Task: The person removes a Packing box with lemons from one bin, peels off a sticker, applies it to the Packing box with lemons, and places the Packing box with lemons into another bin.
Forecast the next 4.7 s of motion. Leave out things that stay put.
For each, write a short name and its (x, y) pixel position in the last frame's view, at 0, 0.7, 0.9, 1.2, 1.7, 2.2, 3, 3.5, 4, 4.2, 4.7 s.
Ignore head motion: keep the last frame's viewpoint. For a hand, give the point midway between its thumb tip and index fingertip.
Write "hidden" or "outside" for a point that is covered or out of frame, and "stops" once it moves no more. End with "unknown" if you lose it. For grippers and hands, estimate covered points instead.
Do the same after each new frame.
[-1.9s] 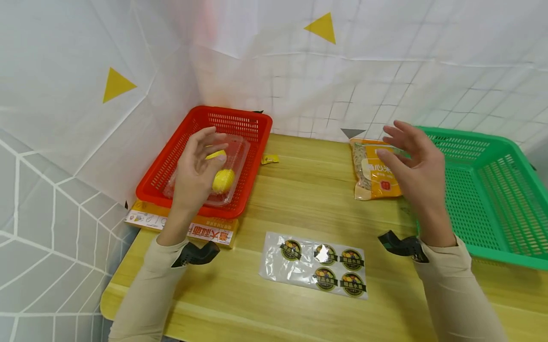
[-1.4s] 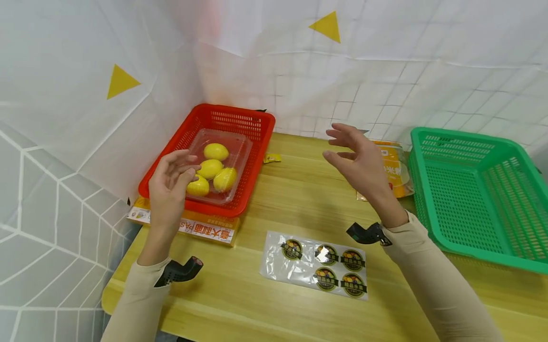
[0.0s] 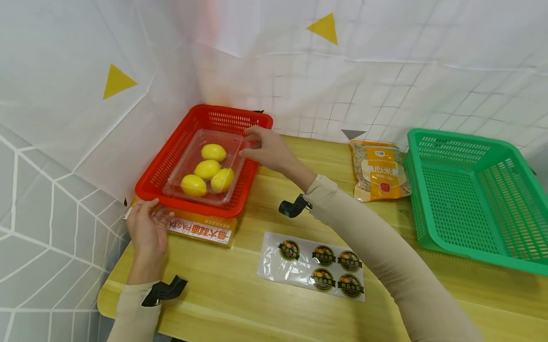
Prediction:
clear plastic box of lemons: (209, 168) (209, 168) (208, 167) (208, 167) (201, 166) (201, 166) (200, 165) (203, 162) (211, 158) (214, 158) (222, 158)
right hand: (247, 143) (230, 148) (231, 150) (237, 150) (230, 156) (219, 158) (218, 157) (228, 155) (244, 151) (245, 150) (257, 147)

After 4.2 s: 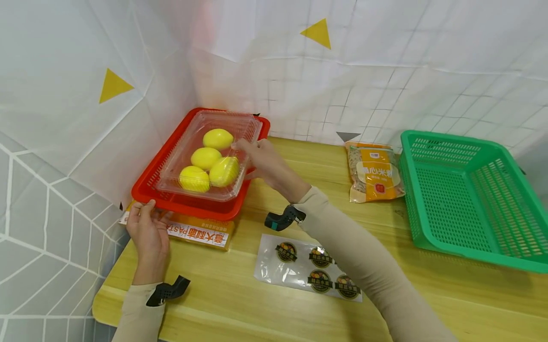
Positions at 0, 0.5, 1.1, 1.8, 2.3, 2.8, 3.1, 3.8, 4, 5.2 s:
clear plastic box of lemons: (211, 157) (218, 156) (236, 156) (255, 160) (270, 169) (285, 179) (295, 186) (302, 192) (304, 193) (313, 193)
left hand: (155, 201) (155, 202) (156, 201) (156, 201) (156, 201) (156, 200) (156, 199) (156, 203) (169, 210) (287, 229)
right hand: (241, 151) (254, 149) (279, 143) (297, 148) (309, 157) (323, 167) (331, 176) (335, 183) (336, 183) (349, 198)

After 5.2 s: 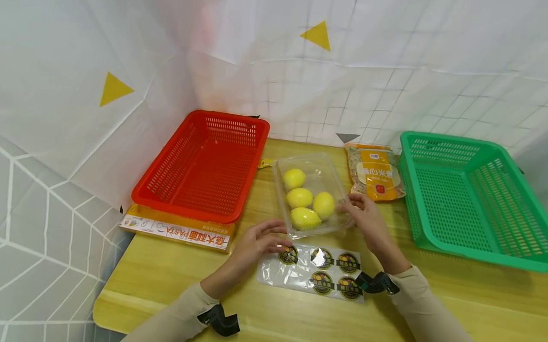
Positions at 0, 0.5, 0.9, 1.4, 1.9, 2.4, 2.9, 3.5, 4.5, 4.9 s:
left hand: (288, 231) (278, 211) (271, 201) (277, 212) (275, 222) (283, 234) (289, 244) (291, 252) (296, 249) (296, 246)
right hand: (350, 199) (355, 188) (352, 186) (358, 180) (370, 180) (325, 239) (310, 249) (310, 249) (307, 257) (312, 254)

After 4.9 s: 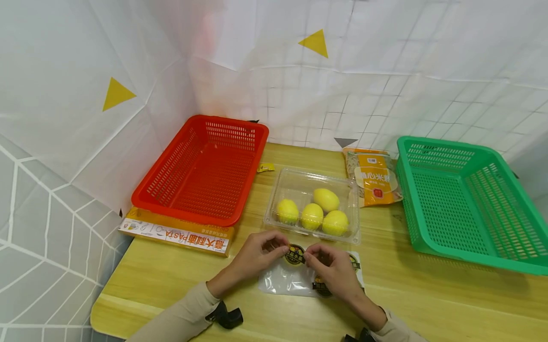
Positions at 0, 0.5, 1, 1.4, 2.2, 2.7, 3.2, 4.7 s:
round black and gold sticker: (295, 255) (297, 251) (305, 234) (310, 219) (317, 197) stops
left hand: (294, 249) (296, 248) (302, 232) (306, 218) (311, 197) (311, 195) (313, 199) (315, 203)
right hand: (310, 257) (313, 252) (322, 235) (327, 221) (333, 198) (332, 194) (331, 196) (324, 196)

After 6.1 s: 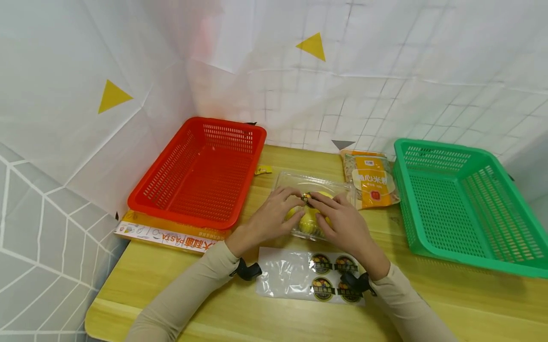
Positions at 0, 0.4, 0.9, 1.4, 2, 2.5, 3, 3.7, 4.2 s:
round black and gold sticker: (308, 198) (310, 199) (311, 200) (311, 200) (311, 200) (313, 200) (310, 194) (309, 187) (312, 184)
left hand: (310, 210) (306, 210) (304, 210) (304, 211) (293, 200) (283, 216) (279, 210) (292, 209) (298, 205)
right hand: (318, 206) (316, 207) (327, 213) (321, 206) (348, 198) (360, 194) (357, 203) (352, 206) (355, 207)

